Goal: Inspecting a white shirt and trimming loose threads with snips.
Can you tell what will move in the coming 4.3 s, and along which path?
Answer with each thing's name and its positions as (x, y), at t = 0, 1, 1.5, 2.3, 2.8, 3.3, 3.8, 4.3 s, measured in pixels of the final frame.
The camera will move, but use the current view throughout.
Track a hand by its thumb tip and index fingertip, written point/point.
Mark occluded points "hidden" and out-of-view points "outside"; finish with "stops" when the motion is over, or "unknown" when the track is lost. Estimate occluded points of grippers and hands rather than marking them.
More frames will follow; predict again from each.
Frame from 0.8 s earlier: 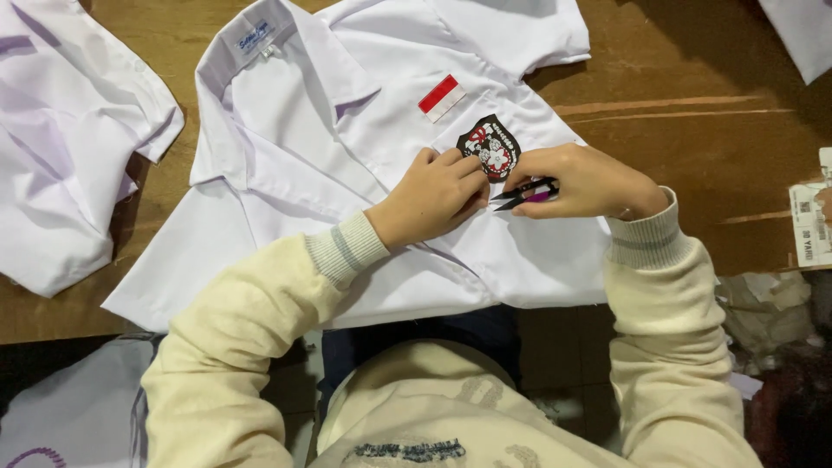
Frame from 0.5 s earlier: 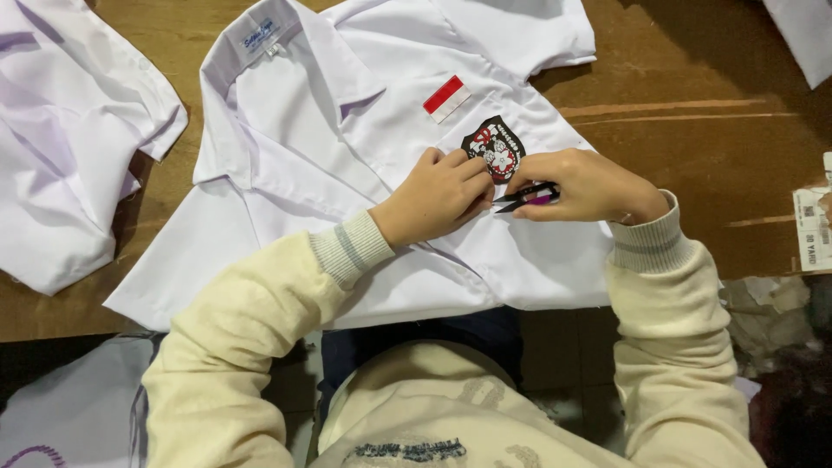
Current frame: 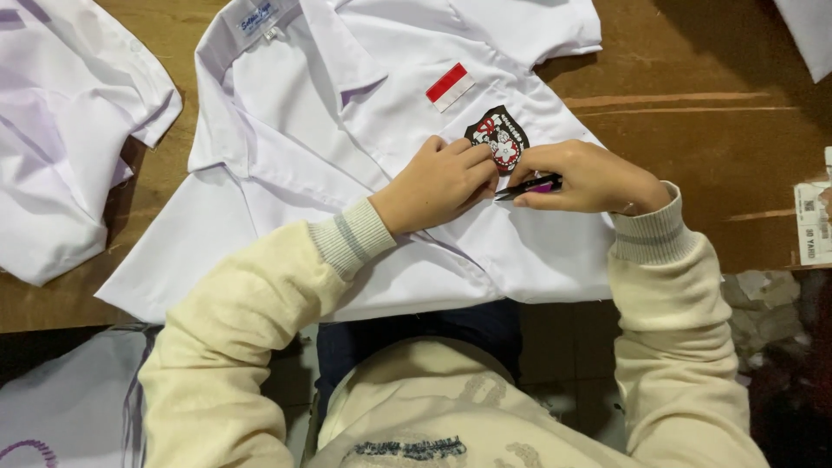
black and purple thread snips: (532, 186) (532, 186) (533, 183) (557, 150) (564, 138) (562, 152) (551, 155) (552, 153)
left hand: (493, 191)/(484, 182) (494, 190)/(485, 179) (494, 189)/(486, 178) outside outside outside (501, 212)/(509, 198) (497, 204)/(500, 194)
right hand: (516, 204)/(512, 186) (516, 204)/(513, 187) (518, 202)/(515, 187) (537, 166)/(533, 148) (544, 152)/(544, 133) (539, 170)/(535, 149) (536, 168)/(534, 144) (536, 165)/(534, 140)

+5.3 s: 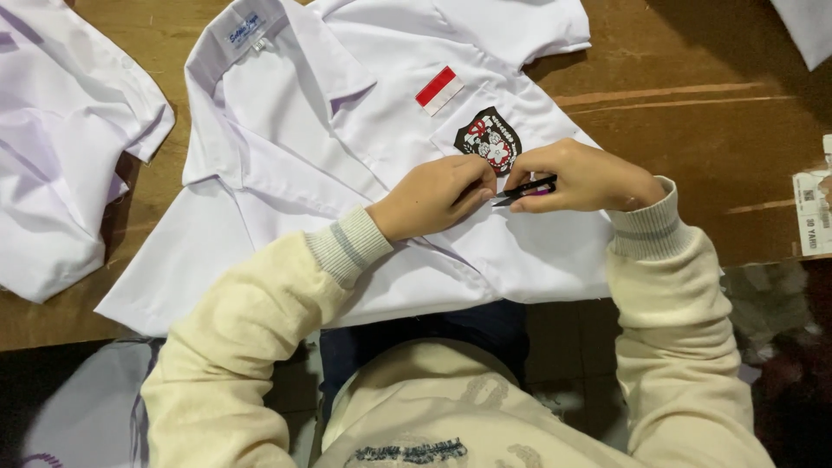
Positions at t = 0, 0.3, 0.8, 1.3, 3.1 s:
black and purple thread snips: (528, 190) (525, 191) (524, 192) (526, 184) (635, 75)
left hand: (493, 193)/(485, 188) (494, 193)/(486, 189) (494, 193)/(486, 191) (491, 187)/(486, 187) (368, 15)/outside
right hand: (515, 207)/(511, 191) (513, 208)/(510, 192) (511, 210)/(509, 195) (512, 200)/(511, 185) (607, 66)/(611, 70)

